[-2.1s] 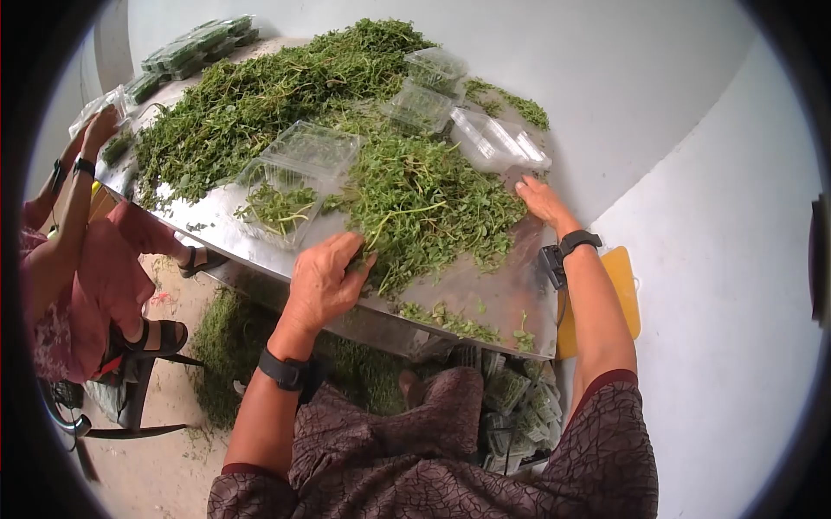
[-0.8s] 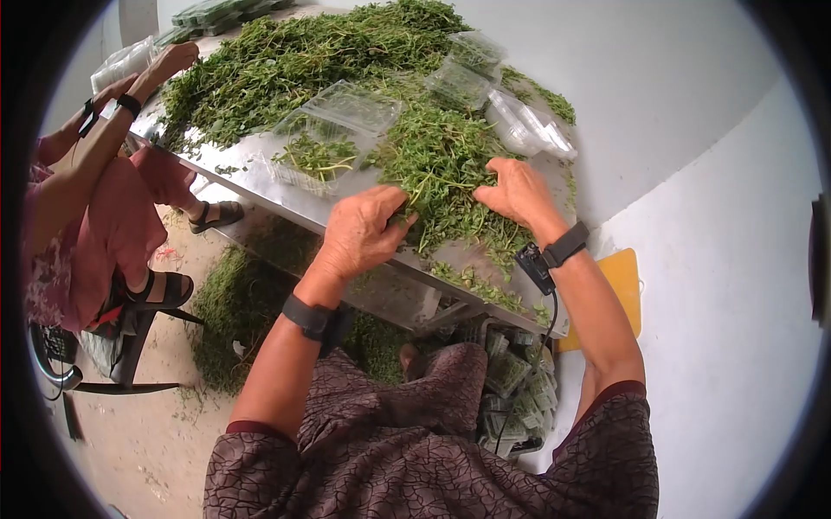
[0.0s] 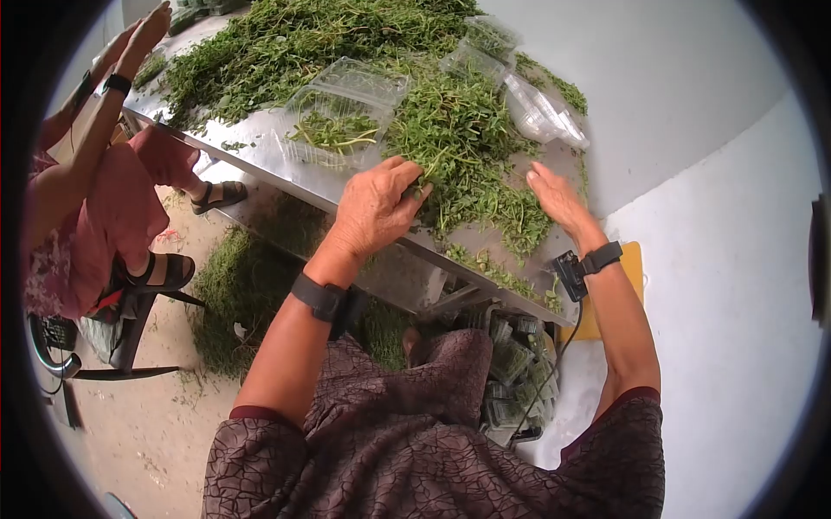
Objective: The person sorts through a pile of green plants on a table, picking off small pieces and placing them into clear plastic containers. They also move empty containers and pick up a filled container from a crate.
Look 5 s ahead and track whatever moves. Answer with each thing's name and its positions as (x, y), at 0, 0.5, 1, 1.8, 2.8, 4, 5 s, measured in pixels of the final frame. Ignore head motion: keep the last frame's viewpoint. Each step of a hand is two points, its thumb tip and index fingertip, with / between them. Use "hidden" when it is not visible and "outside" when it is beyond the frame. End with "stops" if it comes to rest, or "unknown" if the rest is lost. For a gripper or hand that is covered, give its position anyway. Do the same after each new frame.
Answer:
stack of empty clear clamshell containers: (543, 113) (543, 113) (543, 113) (543, 113) (544, 109) (537, 210) (526, 228)
left hand: (424, 189)/(415, 174) (424, 188)/(413, 172) (425, 186)/(411, 179) (420, 191)/(411, 175) (405, 217)/(414, 190) (318, 131)/(350, 86) (316, 122)/(342, 89)
right hand: (526, 172)/(530, 164) (436, 241)/(438, 198) (513, 223)/(512, 192) (537, 212)/(547, 176) (544, 134)/(542, 122) (569, 254)/(556, 234) (520, 34)/(516, 55)

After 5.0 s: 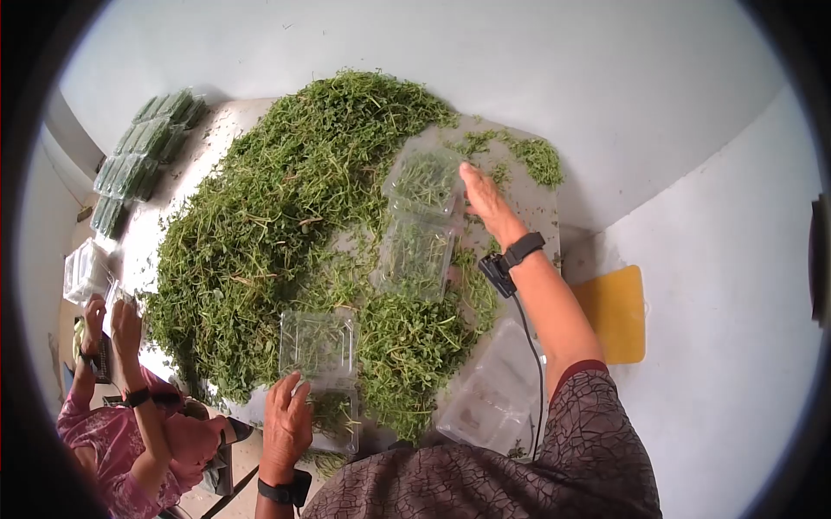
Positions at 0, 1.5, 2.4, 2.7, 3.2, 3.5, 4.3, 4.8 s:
closed clear container of greens: (426, 179) (347, 199) (347, 199) (347, 199) (347, 199) (347, 199) (346, 194) (489, 155)
right hand: (458, 164)/(463, 167) (531, 149)/(544, 141) (484, 290)/(473, 265) (484, 225)/(476, 204) (464, 266)/(456, 254) (399, 202)/(412, 186) (346, 205)/(362, 200) (497, 161)/(495, 168)

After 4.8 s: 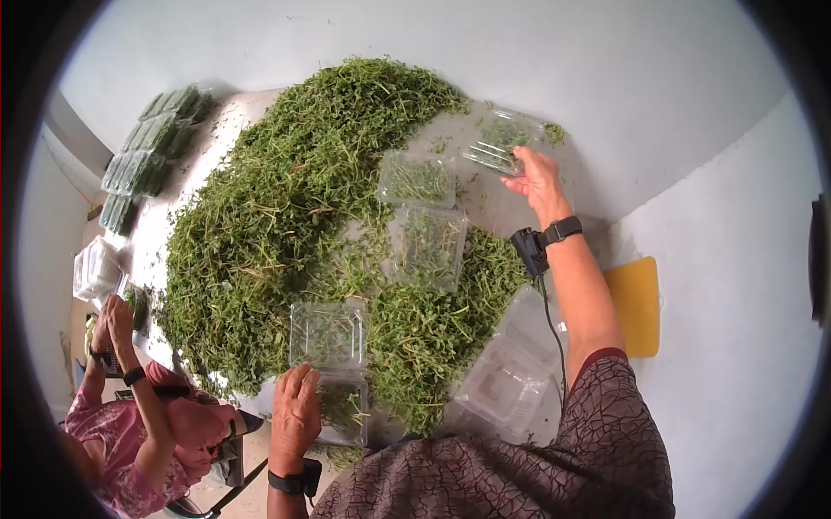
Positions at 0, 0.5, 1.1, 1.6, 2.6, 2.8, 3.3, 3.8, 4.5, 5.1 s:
closed clear container of greens: (503, 140) (514, 166) stops
closed clear container of greens: (417, 179) (417, 179) (417, 179) (417, 179) (411, 179) (412, 177) (437, 131) (453, 144) stops
right hand: (511, 147)/(508, 154) (507, 189)/(517, 202) (501, 207)/(513, 190) (525, 199)/(517, 185) (438, 185)/(441, 198) (428, 185)/(439, 196) (456, 144)/(460, 157) (464, 156)/(472, 163) (465, 172)/(453, 137) (509, 251)/(521, 240)

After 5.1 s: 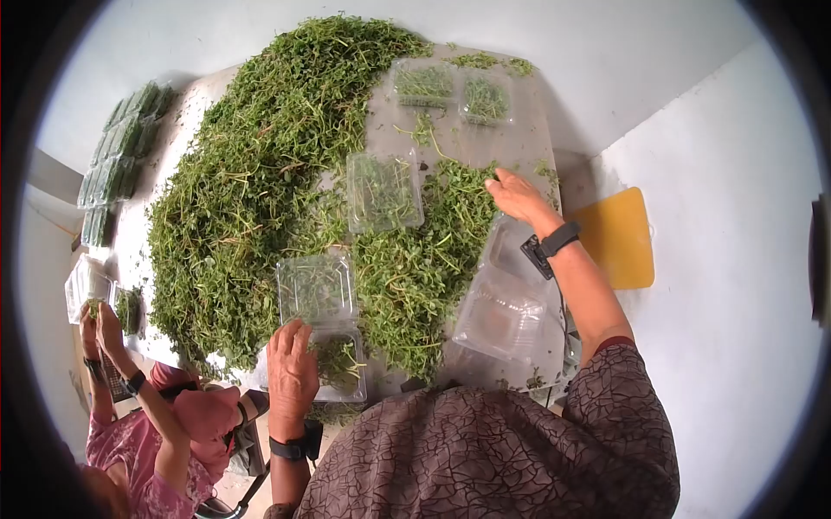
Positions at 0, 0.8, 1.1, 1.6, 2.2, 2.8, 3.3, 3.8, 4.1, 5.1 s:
stack of empty clear clamshell containers: (509, 288) (508, 288) (506, 288) (537, 274) (520, 285) stops
closed clear container of greens: (425, 84) (425, 84) (425, 84) (425, 84) (425, 84) (425, 84) (425, 84) (420, 81) (417, 84) (412, 106)
right hand: (486, 181)/(498, 170) (531, 283)/(555, 248) (521, 303)/(538, 269) (556, 293)/(563, 267) (467, 197)/(473, 169) (458, 199)/(450, 182) (451, 113)/(451, 106) (447, 103)/(443, 104) (436, 111)/(435, 112) (470, 126)/(477, 118)

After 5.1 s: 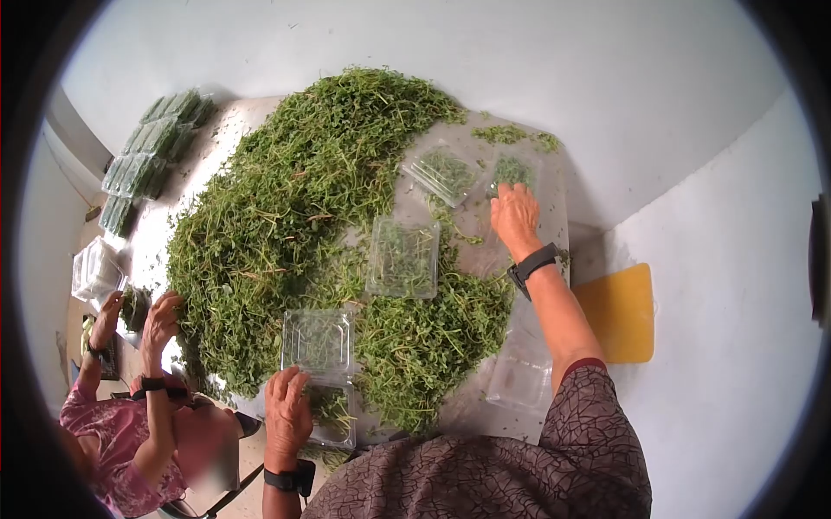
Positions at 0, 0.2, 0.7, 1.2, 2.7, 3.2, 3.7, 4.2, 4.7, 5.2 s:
closed clear container of greens: (514, 175) (515, 172) (516, 171) (517, 174) (524, 210) (524, 210) (530, 209) stops
closed clear container of greens: (440, 174) (440, 174) (440, 174) (440, 174) (434, 170) (463, 190) (467, 197) (467, 197) (464, 190) (466, 196)
right hand: (494, 202)/(501, 195) (501, 196)/(508, 187) (489, 190)/(498, 180) (486, 192)/(512, 162) (419, 195)/(445, 150) (437, 204)/(472, 176) (518, 224)/(548, 201) (499, 217)/(516, 184) (432, 206)/(438, 180) (465, 194)/(478, 171)

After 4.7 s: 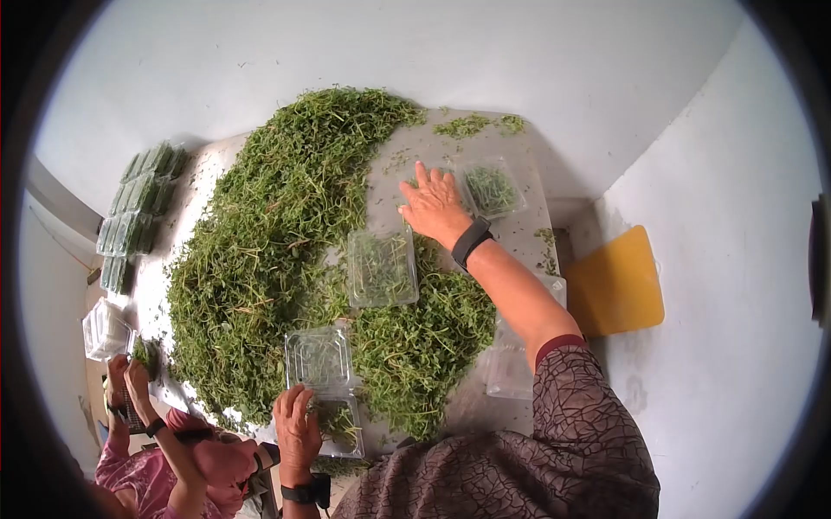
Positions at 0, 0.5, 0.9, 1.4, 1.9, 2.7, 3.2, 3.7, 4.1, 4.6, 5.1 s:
closed clear container of greens: (382, 267) (382, 267) (382, 267) (382, 267) (382, 267) (382, 267) (382, 267) (378, 264) (379, 263) (369, 214) (379, 213)
right hand: (402, 212)/(404, 185) (430, 194)/(439, 168) (488, 202)/(506, 178) (452, 186)/(457, 160) (422, 188)/(429, 166) (492, 195)/(503, 174) (427, 277)/(426, 237) (398, 312)/(354, 247) (394, 311)/(346, 244) (384, 258)/(335, 192) (386, 246)/(346, 185)

